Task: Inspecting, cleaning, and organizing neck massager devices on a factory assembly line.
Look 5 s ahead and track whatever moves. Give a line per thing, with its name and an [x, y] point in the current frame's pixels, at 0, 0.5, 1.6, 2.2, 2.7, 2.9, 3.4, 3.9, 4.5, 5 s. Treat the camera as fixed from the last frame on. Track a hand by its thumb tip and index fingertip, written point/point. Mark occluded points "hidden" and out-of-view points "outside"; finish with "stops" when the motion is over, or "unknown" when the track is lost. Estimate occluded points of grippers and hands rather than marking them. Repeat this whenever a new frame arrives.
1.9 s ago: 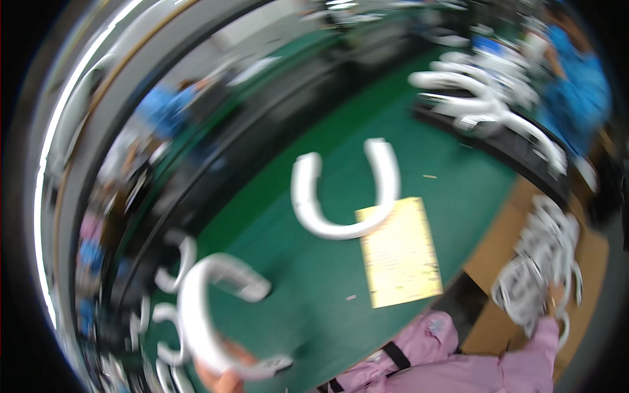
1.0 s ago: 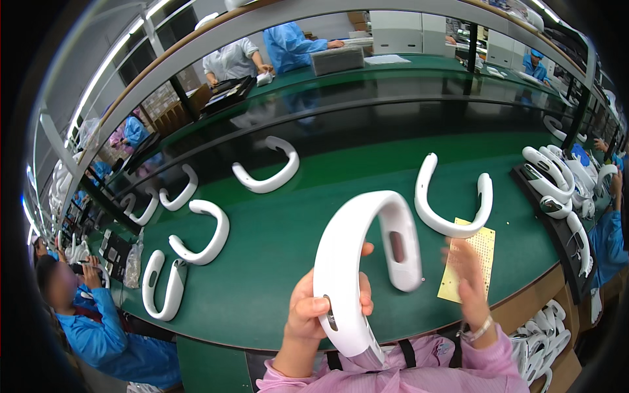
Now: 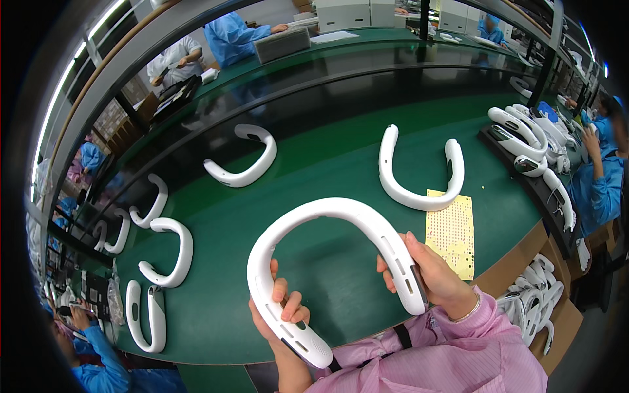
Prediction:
white U-shaped neck massager: [319, 209] [301, 217] [388, 232] [414, 242] [359, 220] [369, 224] [423, 230] [368, 255] [384, 75] [384, 75]
white U-shaped neck massager: [260, 167] [260, 167] [260, 167] [260, 167] [260, 167] [260, 167] [260, 167] [260, 167] [385, 119] [342, 136]
left hand: [256, 291]/[274, 259] [266, 295]/[290, 259] [378, 326]/[365, 276] [344, 348]/[349, 315] [270, 262]/[304, 251] [291, 261]/[321, 257] [324, 316]/[293, 266] [274, 223]/[315, 221] [329, 241]/[337, 236] [327, 233]/[296, 183]
right hand: [411, 230]/[380, 255] [414, 221]/[380, 235] [390, 233]/[374, 226] [400, 227]/[378, 227] [418, 299]/[401, 231] [417, 276]/[397, 217] [423, 249]/[425, 213] [401, 187]/[397, 183] [376, 130]/[378, 119] [353, 191]/[336, 178]

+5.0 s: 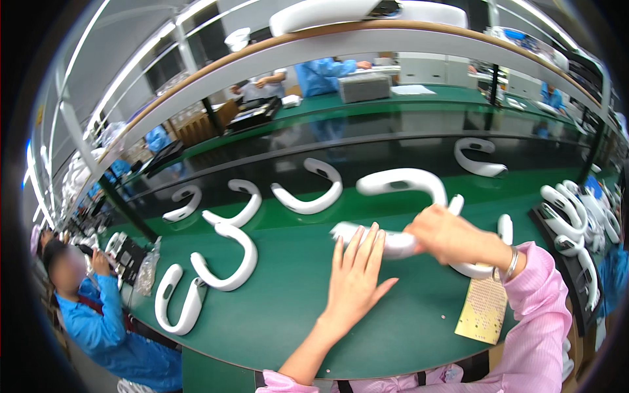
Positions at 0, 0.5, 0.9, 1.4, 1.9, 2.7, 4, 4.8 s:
white U-shaped neck massager: [423, 201] [400, 258] [398, 261] [413, 247] [419, 268] [426, 267] [441, 287] [441, 217]
left hand: [390, 279]/[381, 233] [332, 310]/[373, 301] [330, 305]/[363, 302] [316, 303]/[341, 293] [400, 312]/[406, 292] [399, 332]/[402, 308] [373, 334]/[355, 287] [356, 278]/[365, 273]
right hand: [420, 249]/[410, 236] [452, 278]/[429, 267] [454, 283]/[441, 278] [471, 274]/[436, 273] [428, 284]/[411, 295] [433, 287]/[417, 290] [465, 292]/[475, 264] [482, 181]/[478, 189]

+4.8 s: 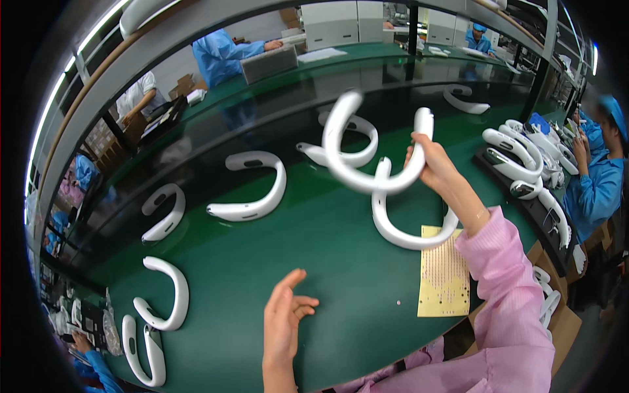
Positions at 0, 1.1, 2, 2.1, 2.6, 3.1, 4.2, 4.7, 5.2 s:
white U-shaped neck massager: [371, 183] [421, 138] stops
white U-shaped neck massager: [369, 147] [354, 292] [290, 289] [305, 281] [292, 325] [298, 322] [301, 334] [369, 341] [323, 358]
left hand: [285, 286]/[298, 273] [328, 308]/[296, 291] [256, 329]/[281, 319] [256, 325]/[278, 315] [294, 339]/[318, 305] [313, 347]/[323, 305] [286, 309]/[312, 293] [307, 362]/[280, 304] [226, 302]/[251, 282]
right hand: [413, 133]/[410, 142] [363, 306]/[362, 278] [399, 279]/[386, 276] [408, 265]/[388, 281] [381, 258]/[353, 281] [383, 258]/[352, 279] [371, 381]/[346, 320] [395, 284]/[399, 239] [346, 230]/[341, 234]

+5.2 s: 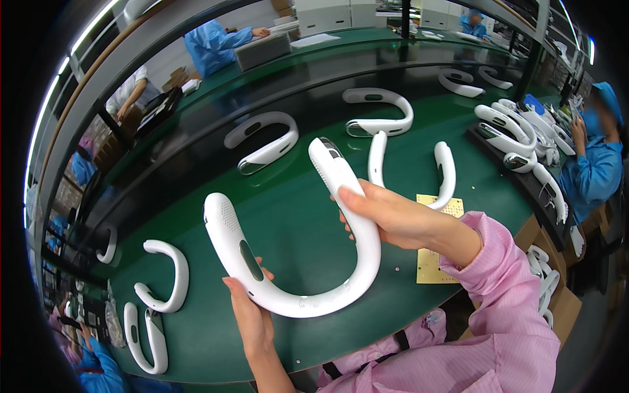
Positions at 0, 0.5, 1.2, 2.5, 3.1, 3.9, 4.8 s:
white U-shaped neck massager: [319, 305] [194, 178] [346, 117] stops
white U-shaped neck massager: [407, 114] [407, 114] [396, 106] [293, 227] [326, 233] [325, 217] [372, 217]
left hand: [224, 276]/[249, 257] [248, 274]/[249, 261] [295, 269]/[281, 248] [256, 307]/[278, 277] [322, 300]/[332, 276] [267, 308]/[295, 279] [303, 284]/[316, 262]
right hand: [339, 194]/[336, 202] [238, 172]/[241, 179] [379, 139]/[376, 112] [400, 226]/[373, 238] [375, 222]/[350, 246] [400, 230]/[374, 245] [384, 255]/[375, 202]

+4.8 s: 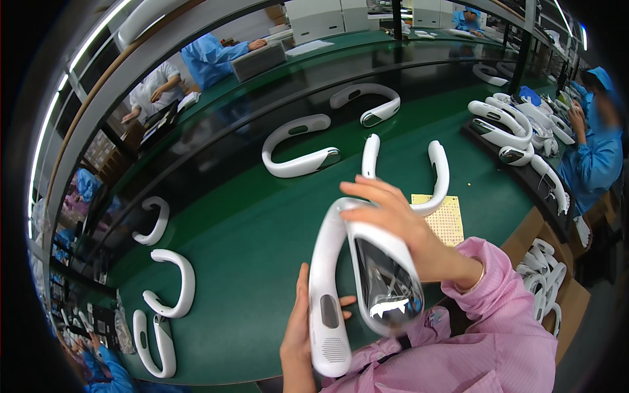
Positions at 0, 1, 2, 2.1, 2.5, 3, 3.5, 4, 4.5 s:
white U-shaped neck massager: [349, 221] [311, 287] [247, 159] stops
white U-shaped neck massager: [392, 98] [392, 98] [411, 91] [407, 94] [298, 129] [198, 275] [246, 240] [251, 228] [271, 243]
left hand: [297, 287]/[311, 267] [239, 264]/[263, 256] [291, 271]/[295, 262] [292, 270]/[296, 261] [289, 286]/[286, 269] [219, 319]/[233, 285] [231, 315]/[247, 292] [235, 307]/[256, 278] [262, 309]/[285, 280]
right hand: [366, 256]/[350, 207] [323, 208]/[330, 202] [427, 110]/[439, 102] [433, 102]/[446, 98] [401, 145]/[405, 113] [338, 323]/[313, 295] [351, 238]/[329, 252] [348, 229]/[330, 249] [344, 230]/[323, 258]

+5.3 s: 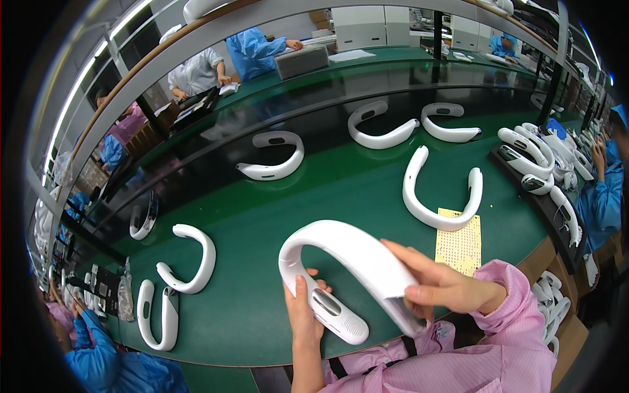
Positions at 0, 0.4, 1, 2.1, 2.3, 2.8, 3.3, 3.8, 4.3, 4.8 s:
white U-shaped neck massager: [329, 241] [352, 247] [348, 305] [236, 159] stops
white U-shaped neck massager: [294, 162] [294, 162] [294, 162] [345, 145] [364, 147] [317, 204] [308, 206] [306, 204] [321, 218] [324, 225]
left hand: [297, 275]/[303, 270] [312, 283]/[328, 273] [258, 279]/[290, 261] [286, 270]/[286, 259] [308, 259]/[292, 243] [255, 295]/[293, 267] [268, 284]/[290, 258] [270, 277]/[294, 250] [306, 268]/[323, 252] [309, 285]/[323, 266]
right hand: [408, 293]/[384, 251] [382, 277]/[362, 241] [395, 203]/[379, 215] [337, 165]/[336, 154] [342, 176]/[342, 163] [392, 233]/[390, 197] [398, 220]/[366, 240] [394, 221]/[365, 245] [386, 225]/[358, 250] [386, 226]/[360, 255]

